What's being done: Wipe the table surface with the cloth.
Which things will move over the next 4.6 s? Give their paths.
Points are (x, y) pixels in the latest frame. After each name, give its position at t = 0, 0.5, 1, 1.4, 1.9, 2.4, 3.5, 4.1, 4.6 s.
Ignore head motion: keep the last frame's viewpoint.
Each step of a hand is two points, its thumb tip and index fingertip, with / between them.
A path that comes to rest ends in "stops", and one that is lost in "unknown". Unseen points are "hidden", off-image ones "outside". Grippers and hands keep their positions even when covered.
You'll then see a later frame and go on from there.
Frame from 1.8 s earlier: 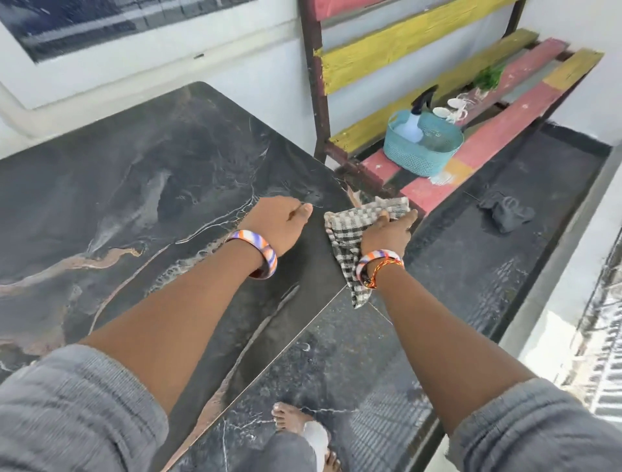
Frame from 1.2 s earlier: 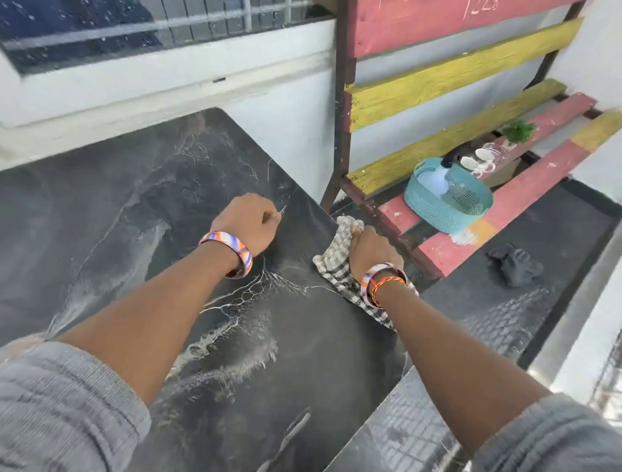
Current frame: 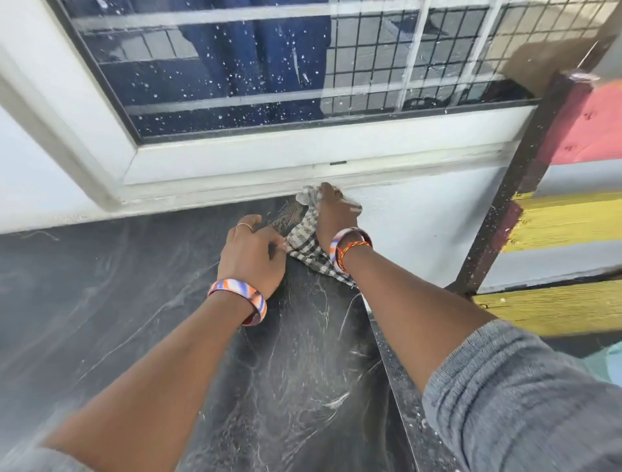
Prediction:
black and white checkered cloth: (310, 237) (293, 236) (217, 275) (113, 256) (29, 389) outside outside outside (560, 411)
left hand: (275, 245)/(283, 243) (278, 209)/(295, 202) (48, 206)/(137, 284) outside outside outside unknown
right hand: (331, 222)/(324, 183) (273, 157)/(279, 125) (178, 281)/(173, 324) outside outside unknown

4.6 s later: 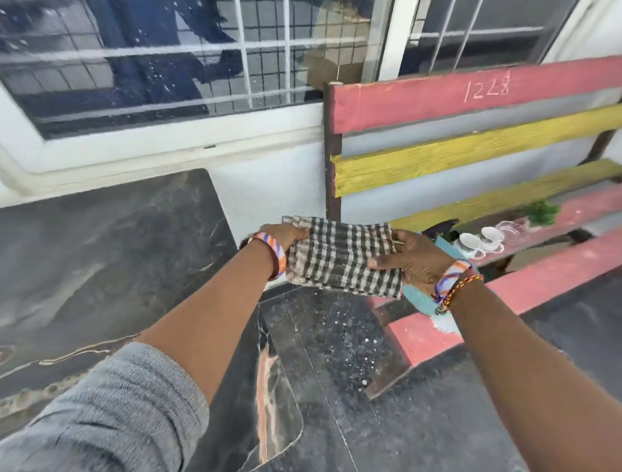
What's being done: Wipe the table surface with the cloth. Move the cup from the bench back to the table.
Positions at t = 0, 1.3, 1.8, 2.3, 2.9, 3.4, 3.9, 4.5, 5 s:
black and white checkered cloth: (344, 256) (431, 303) (428, 313) (435, 307) (426, 298) stops
white patterned teacup: (469, 245) (469, 245) (469, 245) (469, 245) (469, 245) (469, 245) (471, 244) (523, 221) (511, 209)
white patterned teacup: (492, 239) (492, 239) (492, 239) (492, 239) (492, 239) (492, 239) (490, 237) (540, 226) (551, 203)
left hand: (310, 230)/(293, 233) (425, 281)/(419, 282) (421, 284)/(416, 287) (445, 264)/(439, 269) (535, 284)/(518, 280) (505, 245)/(494, 232) (476, 254)/(456, 238) (524, 233)/(508, 208) (514, 213)/(480, 193)
right hand: (364, 261)/(371, 234) (465, 281)/(453, 282) (447, 283)/(442, 286) (455, 275)/(445, 276) (547, 283)/(528, 274) (533, 251)/(516, 239) (494, 247)/(479, 225) (536, 238)/(532, 215) (548, 203)/(530, 201)

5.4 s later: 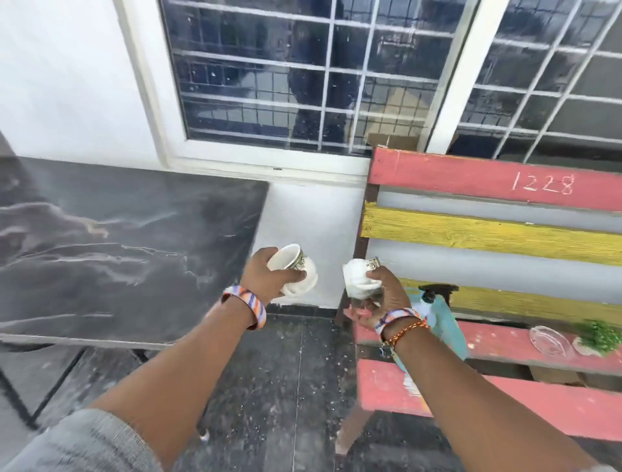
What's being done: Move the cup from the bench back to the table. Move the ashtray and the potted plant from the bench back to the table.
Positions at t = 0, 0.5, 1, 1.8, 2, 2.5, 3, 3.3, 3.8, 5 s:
white patterned teacup: (294, 269) (109, 227) (29, 192) outside outside outside stops
white patterned teacup: (362, 277) (205, 240) (106, 198) (25, 154) stops
left hand: (308, 274)/(292, 259) (121, 231)/(112, 218) (35, 188)/(18, 179) outside (1, 149)/outside outside (76, 160)/(92, 163) (173, 196)/(181, 201) (332, 243)/(341, 244) (580, 305)/(580, 301)
right hand: (361, 269)/(362, 275) (205, 232)/(205, 230) (98, 193)/(101, 187) outside/(31, 149) (5, 146)/(45, 148) (26, 149)/(47, 153) (95, 167)/(90, 167) (186, 197)/(186, 199) (337, 252)/(339, 252) outside

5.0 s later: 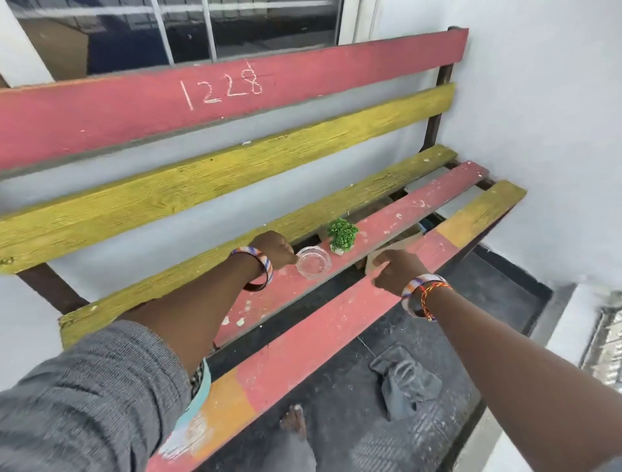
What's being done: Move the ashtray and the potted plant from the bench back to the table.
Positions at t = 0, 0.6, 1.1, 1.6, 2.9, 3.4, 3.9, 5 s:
clear glass ashtray: (313, 263) (313, 262) (306, 268) (267, 269) hidden hidden outside outside
small green potted plant: (342, 236) (344, 238) (340, 234) (314, 232) outside outside outside outside
left hand: (293, 256)/(286, 257) (304, 259)/(295, 260) (289, 271)/(287, 265) (249, 281)/(243, 295) unknown
right hand: (373, 279)/(374, 263) (337, 256)/(355, 239) (333, 250)/(341, 242) (297, 256)/(318, 243) outside outside outside outside

